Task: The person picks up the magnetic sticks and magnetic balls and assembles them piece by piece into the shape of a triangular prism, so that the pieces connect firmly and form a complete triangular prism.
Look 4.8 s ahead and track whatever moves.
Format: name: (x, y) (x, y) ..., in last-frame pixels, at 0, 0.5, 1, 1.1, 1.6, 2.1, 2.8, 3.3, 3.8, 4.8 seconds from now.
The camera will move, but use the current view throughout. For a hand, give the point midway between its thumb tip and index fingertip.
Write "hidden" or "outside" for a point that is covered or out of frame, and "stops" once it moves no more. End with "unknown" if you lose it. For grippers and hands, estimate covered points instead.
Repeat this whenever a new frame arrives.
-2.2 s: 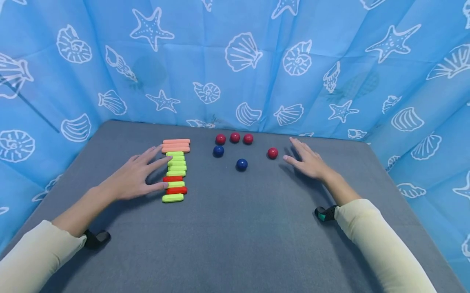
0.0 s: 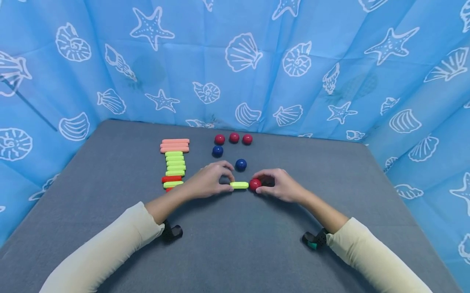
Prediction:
neon green magnetic stick: (239, 186) (243, 185) (243, 184) (243, 184) (244, 181) (243, 182) (248, 181) stops
blue magnetic ball: (241, 164) (241, 164) (241, 164) (241, 165) (228, 172) (228, 178) (236, 172) (241, 169) stops
red magnetic stick: (169, 190) (169, 190) (169, 190) (169, 190) (169, 190) (169, 190) (169, 190) (177, 192) (189, 193) (241, 192)
left hand: (237, 187) (244, 169) (248, 159) (249, 161) (236, 170) (234, 175) (213, 171) (181, 191) (195, 191) (242, 186)

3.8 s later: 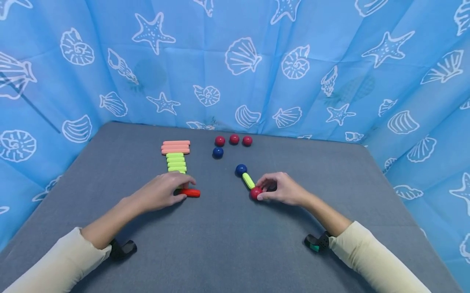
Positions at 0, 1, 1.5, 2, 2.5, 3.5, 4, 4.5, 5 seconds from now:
red magnetic stick: (190, 193) (241, 193) stops
neon green magnetic stick: (174, 185) (174, 185) (174, 185) (175, 188) (193, 188) (232, 175) stops
blue magnetic ball: (218, 153) (218, 153) (218, 153) (218, 153) (218, 153) (218, 153) (219, 152) (218, 156) (216, 180)
left hand: (195, 192) (242, 187) (198, 183) (178, 189) (195, 185) (234, 170) (223, 147) (223, 152) (222, 174)

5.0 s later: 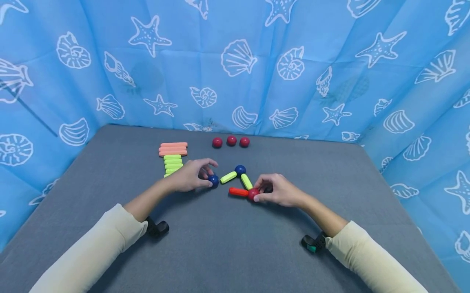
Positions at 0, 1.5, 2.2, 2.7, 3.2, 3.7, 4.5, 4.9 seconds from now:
blue magnetic ball: (213, 181) (221, 188) (224, 189) (225, 194) stops
red magnetic stick: (184, 180) (184, 180) (184, 180) (185, 181) (186, 182) (202, 180) (242, 162) (242, 163)
left hand: (219, 175) (228, 183) (230, 184) (214, 177) (191, 181) (207, 176) (247, 163) (236, 163)
right hand: (259, 195) (243, 168) (250, 183) (255, 189) stops

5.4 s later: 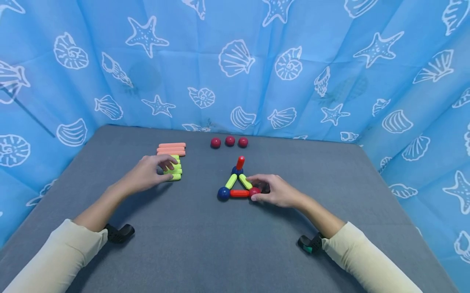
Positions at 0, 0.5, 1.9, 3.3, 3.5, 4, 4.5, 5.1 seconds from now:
neon green magnetic stick: (173, 177) (176, 178) (224, 187) stops
red magnetic ball: (215, 143) (215, 143) (215, 143) (218, 150) (217, 159) (226, 176) stops
left hand: (180, 171) (180, 178) (226, 180) (222, 146) (220, 153) (229, 171) (228, 146) (233, 139)

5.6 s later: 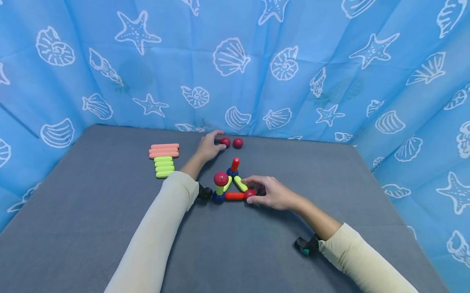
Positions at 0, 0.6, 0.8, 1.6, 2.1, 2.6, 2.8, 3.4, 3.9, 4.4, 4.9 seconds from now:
red magnetic ball: (225, 142) (227, 145) (228, 144) (237, 155) stops
long peach magnetic stick: (164, 155) (164, 155) (164, 155) (164, 155) (164, 155) (164, 155) (162, 155) (163, 151) (190, 152) (218, 165) (224, 169)
left hand: (230, 139) (232, 144) (234, 143) (241, 155) (213, 148) (158, 151) (156, 154) (158, 144) (187, 135) (220, 153) (229, 156)

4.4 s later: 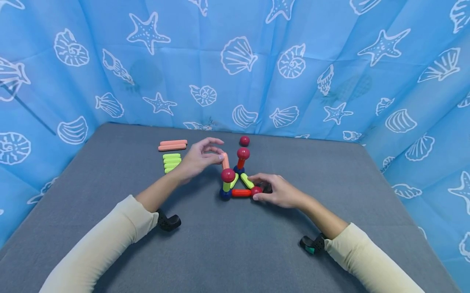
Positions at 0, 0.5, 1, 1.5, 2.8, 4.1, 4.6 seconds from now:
long peach magnetic stick: (225, 162) (231, 166) (235, 166) stops
neon green magnetic stick: (169, 171) (169, 171) (169, 171) (169, 171) (175, 171) (207, 158) (227, 162)
left hand: (227, 150) (236, 154) (241, 158) (234, 166) (189, 170) (206, 156) (234, 151)

